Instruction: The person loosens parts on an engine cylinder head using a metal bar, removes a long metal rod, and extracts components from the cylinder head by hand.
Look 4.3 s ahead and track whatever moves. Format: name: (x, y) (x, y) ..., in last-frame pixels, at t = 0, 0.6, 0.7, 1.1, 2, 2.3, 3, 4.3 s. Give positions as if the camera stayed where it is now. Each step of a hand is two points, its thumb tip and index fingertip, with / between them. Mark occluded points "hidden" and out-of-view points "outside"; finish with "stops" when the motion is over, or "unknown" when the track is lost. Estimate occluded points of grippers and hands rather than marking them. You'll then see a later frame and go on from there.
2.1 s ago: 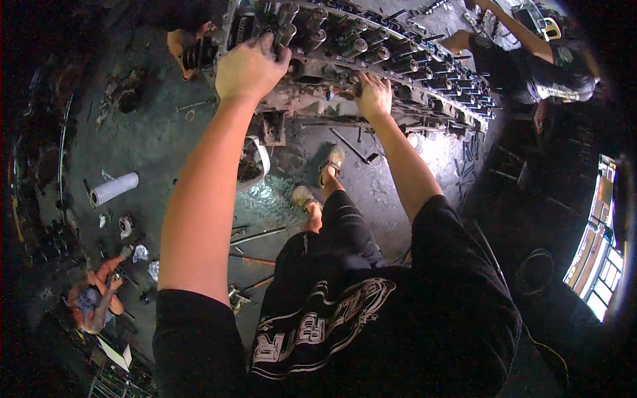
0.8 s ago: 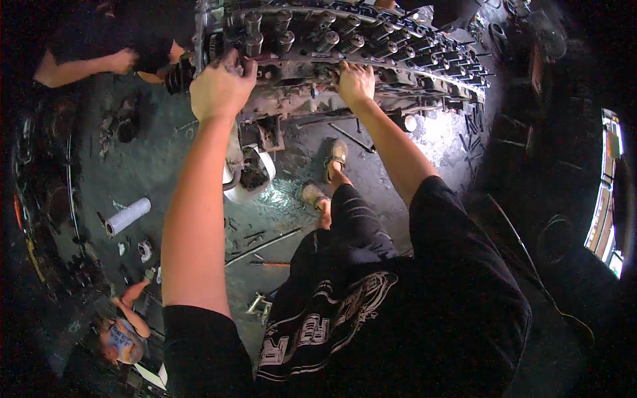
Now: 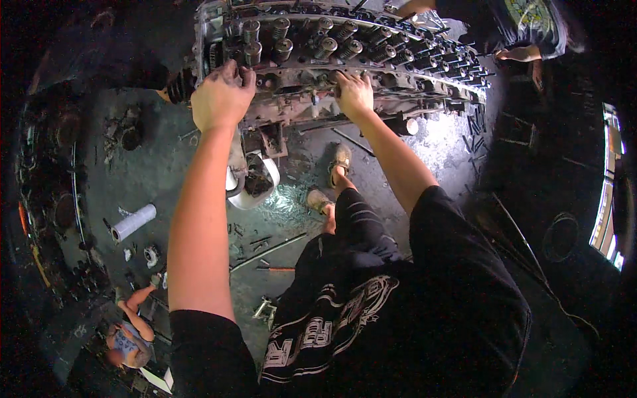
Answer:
left hand: (247, 66)/(233, 65) (248, 68)/(231, 62) (246, 67)/(232, 63) (246, 66)/(232, 62) (250, 67)/(230, 61) (241, 69)/(230, 65) (244, 69)/(232, 66) (232, 69)/(222, 67)
right hand: (336, 90)/(339, 73) (343, 87)/(342, 69) (344, 86)/(345, 69) (336, 88)/(340, 72) (338, 91)/(335, 70) (332, 83)/(326, 67) (337, 84)/(327, 69) (327, 84)/(318, 72)

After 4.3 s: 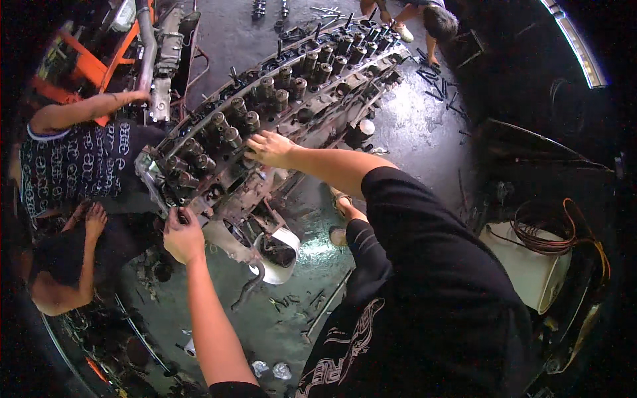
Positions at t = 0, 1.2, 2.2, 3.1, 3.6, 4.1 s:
left hand: (179, 206)/(174, 207) (184, 201)/(176, 201) (177, 201)/(168, 204) (149, 250)/(142, 255) (176, 207)/(171, 212) (175, 207)/(175, 215)
right hand: (261, 157)/(248, 153) (270, 148)/(252, 138) (395, 185)/(393, 191) (396, 197)/(396, 193) (234, 189)/(224, 184) (226, 188)/(219, 181)

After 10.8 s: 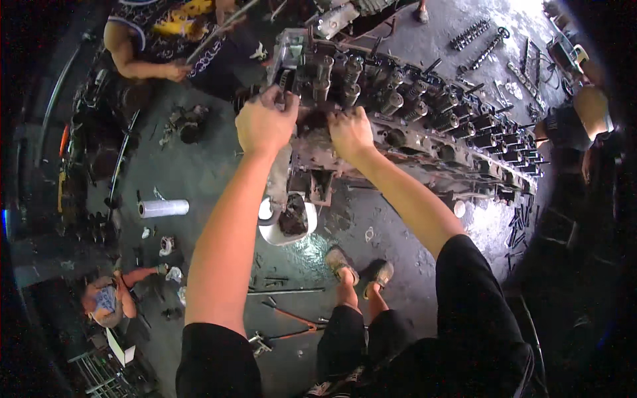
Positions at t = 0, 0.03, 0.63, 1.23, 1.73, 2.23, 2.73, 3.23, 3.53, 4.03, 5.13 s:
long metal bar with socket end: (217, 35) (217, 35) (217, 35) (217, 35) (217, 35) (217, 35) (217, 35) (458, 89) (456, 92) (441, 89) (441, 89)
left hand: (292, 92)/(278, 91) (292, 92)/(279, 92) (286, 90)/(275, 89) (281, 88)/(270, 87) (281, 89)/(269, 88) (274, 90)/(268, 90) (280, 91)/(270, 90) (275, 94)/(265, 94) (272, 98)/(267, 105) (279, 95)/(271, 95) (314, 113)/(307, 100)
right hand: (334, 123)/(333, 116) (334, 123)/(333, 116) (328, 129)/(328, 123) (326, 127)/(325, 121) (323, 126)/(323, 121) (321, 128)/(319, 118) (328, 125)/(324, 112) (460, 87)/(465, 89) (459, 99)/(463, 98) (353, 144)/(360, 134) (328, 135)/(329, 124)

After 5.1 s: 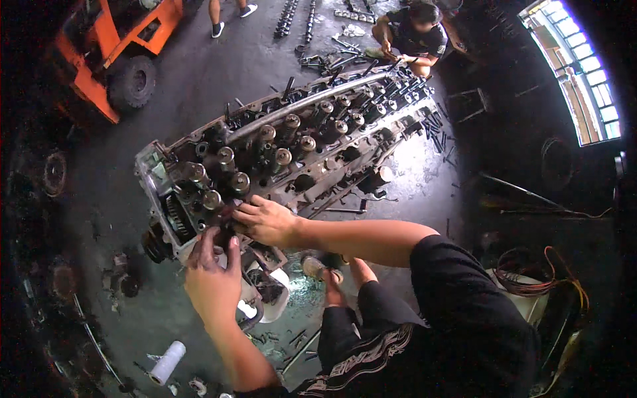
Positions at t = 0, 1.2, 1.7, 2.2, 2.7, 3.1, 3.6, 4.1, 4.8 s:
left hand: (229, 241)/(212, 232) (227, 244)/(207, 227) (226, 245)/(207, 229) (224, 250)/(206, 233) (224, 245)/(209, 229) (223, 245)/(209, 230) (221, 250)/(201, 236) (217, 249)/(200, 237) (219, 243)/(199, 231)
right hand: (248, 232)/(240, 222) (250, 229)/(243, 219) (251, 231)/(241, 218) (267, 199)/(262, 186) (264, 156)/(274, 137) (265, 161)/(271, 144) (284, 140)/(287, 130) (281, 151)/(282, 133) (288, 135)/(286, 123)

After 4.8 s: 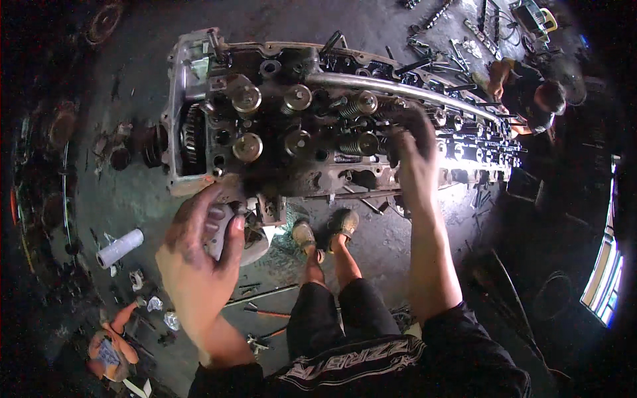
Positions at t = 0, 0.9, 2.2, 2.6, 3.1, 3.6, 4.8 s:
left hand: (238, 217)/(219, 185) (252, 196)/(232, 179) (195, 186)/(183, 176) (207, 181)/(199, 179) (211, 191)/(199, 186) (227, 189)/(209, 179) (251, 194)/(233, 182)
right hand: (394, 128)/(398, 111) (341, 126)/(341, 122) (390, 242)/(383, 241) (438, 238)/(432, 237) (509, 123)/(499, 119) (312, 219)/(322, 187) (271, 182)/(272, 161)

